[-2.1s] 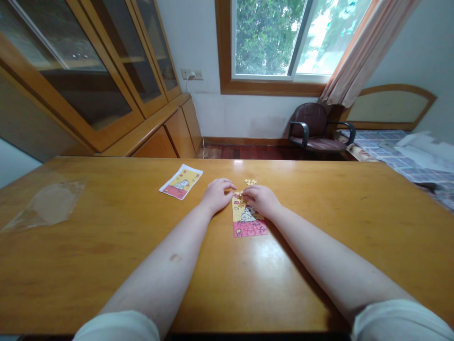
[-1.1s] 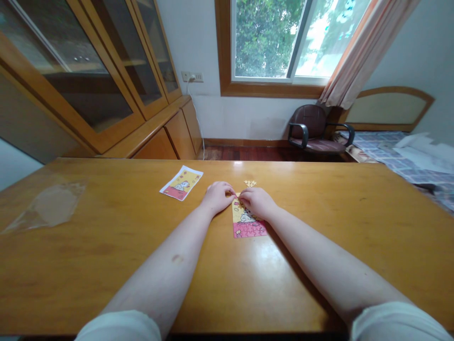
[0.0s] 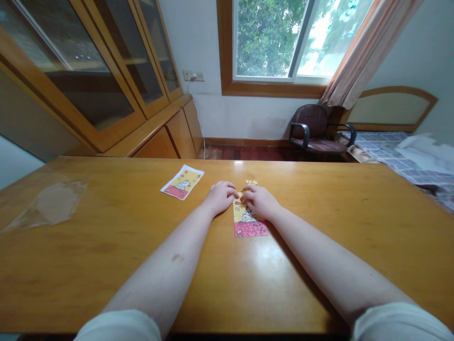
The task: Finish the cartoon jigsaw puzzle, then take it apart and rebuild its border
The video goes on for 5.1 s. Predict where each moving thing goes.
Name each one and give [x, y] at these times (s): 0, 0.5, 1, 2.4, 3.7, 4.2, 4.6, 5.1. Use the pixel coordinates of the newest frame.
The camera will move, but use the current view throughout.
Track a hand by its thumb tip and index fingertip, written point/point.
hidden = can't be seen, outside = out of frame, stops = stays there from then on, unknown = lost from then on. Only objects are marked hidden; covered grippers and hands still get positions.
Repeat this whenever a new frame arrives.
yellow jigsaw piece: hidden [274, 206] [272, 205] [246, 202] [243, 206] stops
right hand: [246, 199]/[241, 201] [272, 196]/[269, 198] [275, 210]/[273, 207] [251, 205]/[248, 203] [245, 216]/[243, 210] stops

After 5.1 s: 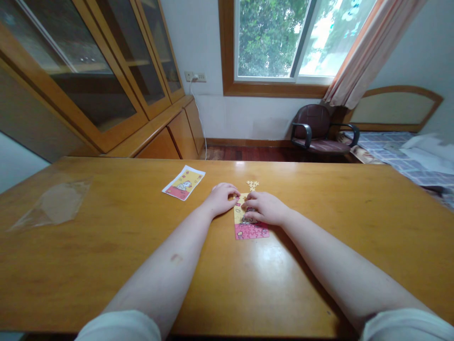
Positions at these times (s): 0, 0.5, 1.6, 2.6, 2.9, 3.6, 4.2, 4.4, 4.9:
right hand: [244, 216]/[242, 210] [243, 216]/[242, 209] [243, 226]/[237, 213] [252, 203]/[251, 196] [253, 204]/[252, 195] [263, 188]/[260, 186] [253, 196]/[247, 187] [250, 198]/[246, 184] [256, 199]/[257, 186]

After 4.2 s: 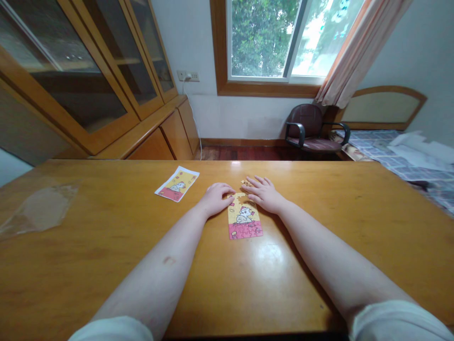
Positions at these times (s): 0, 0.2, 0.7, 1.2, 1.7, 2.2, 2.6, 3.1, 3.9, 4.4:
yellow jigsaw piece: hidden hidden hidden [264, 188] [265, 190] [249, 198] [248, 197] [244, 200] [246, 201] [242, 200]
yellow jigsaw piece: [247, 189] [249, 190] [254, 192] [259, 195] stops
right hand: [247, 196]/[242, 187] [245, 197]/[241, 184] [251, 198]/[251, 185] [267, 187]/[266, 187] [268, 192]/[268, 190] [251, 202]/[250, 200] [249, 199]/[246, 196] [247, 202]/[244, 200] stops

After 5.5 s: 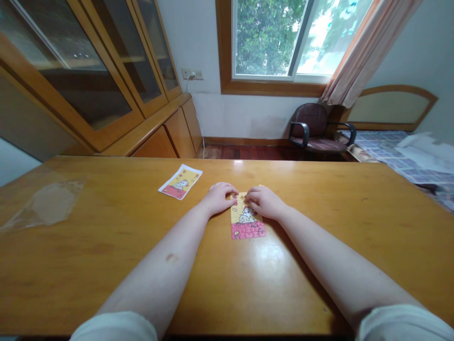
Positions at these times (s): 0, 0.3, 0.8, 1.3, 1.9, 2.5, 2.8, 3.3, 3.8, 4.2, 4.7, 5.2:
yellow jigsaw piece: [262, 191] [262, 191] [262, 191] [262, 191] [262, 191] [264, 191] [265, 191] [252, 194] [251, 196] [249, 197] [248, 197] [243, 196]
right hand: [248, 202]/[244, 203] [249, 203]/[244, 205] [248, 203]/[243, 203] [247, 203]/[243, 203] [266, 185]/[265, 186] [267, 192]/[267, 193] [267, 193]/[268, 194] [254, 197]/[256, 199] [251, 199]/[254, 201] [249, 198]/[251, 199] [250, 199]/[250, 199] [246, 198]/[244, 199]

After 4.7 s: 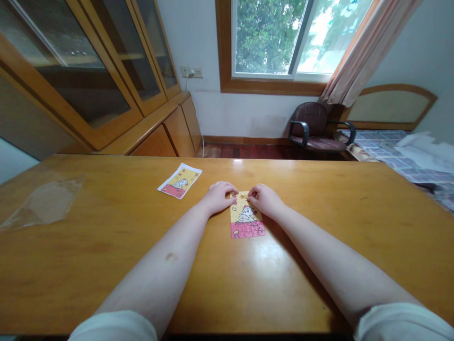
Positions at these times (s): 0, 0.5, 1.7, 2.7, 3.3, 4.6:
yellow jigsaw piece: [260, 185] [260, 185] [260, 185] [260, 185] [261, 189] [248, 196]
left hand: [236, 198]/[238, 195] [236, 198]/[238, 195] [237, 198]/[239, 198] [239, 203]/[243, 199] stops
right hand: [250, 198]/[249, 198] [246, 197]/[244, 198] [252, 196]/[246, 199] [268, 184]/[266, 185] [264, 190]/[264, 190] [254, 198]/[249, 199]

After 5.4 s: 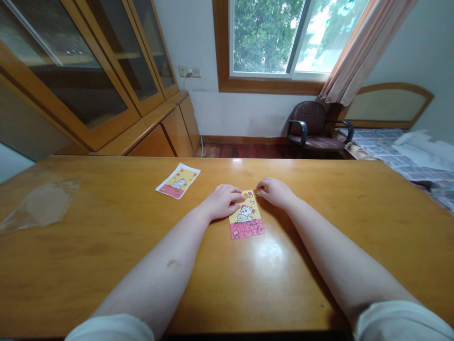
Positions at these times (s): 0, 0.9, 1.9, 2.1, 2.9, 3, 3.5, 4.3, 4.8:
yellow jigsaw piece: [258, 193] [255, 192] [249, 194] [247, 195] stops
right hand: [260, 191]/[256, 192] [256, 194]/[256, 192] [251, 197]/[248, 198] [253, 198]/[246, 199] [247, 199]/[245, 196] [246, 199]/[245, 196] [246, 196]/[246, 196] stops

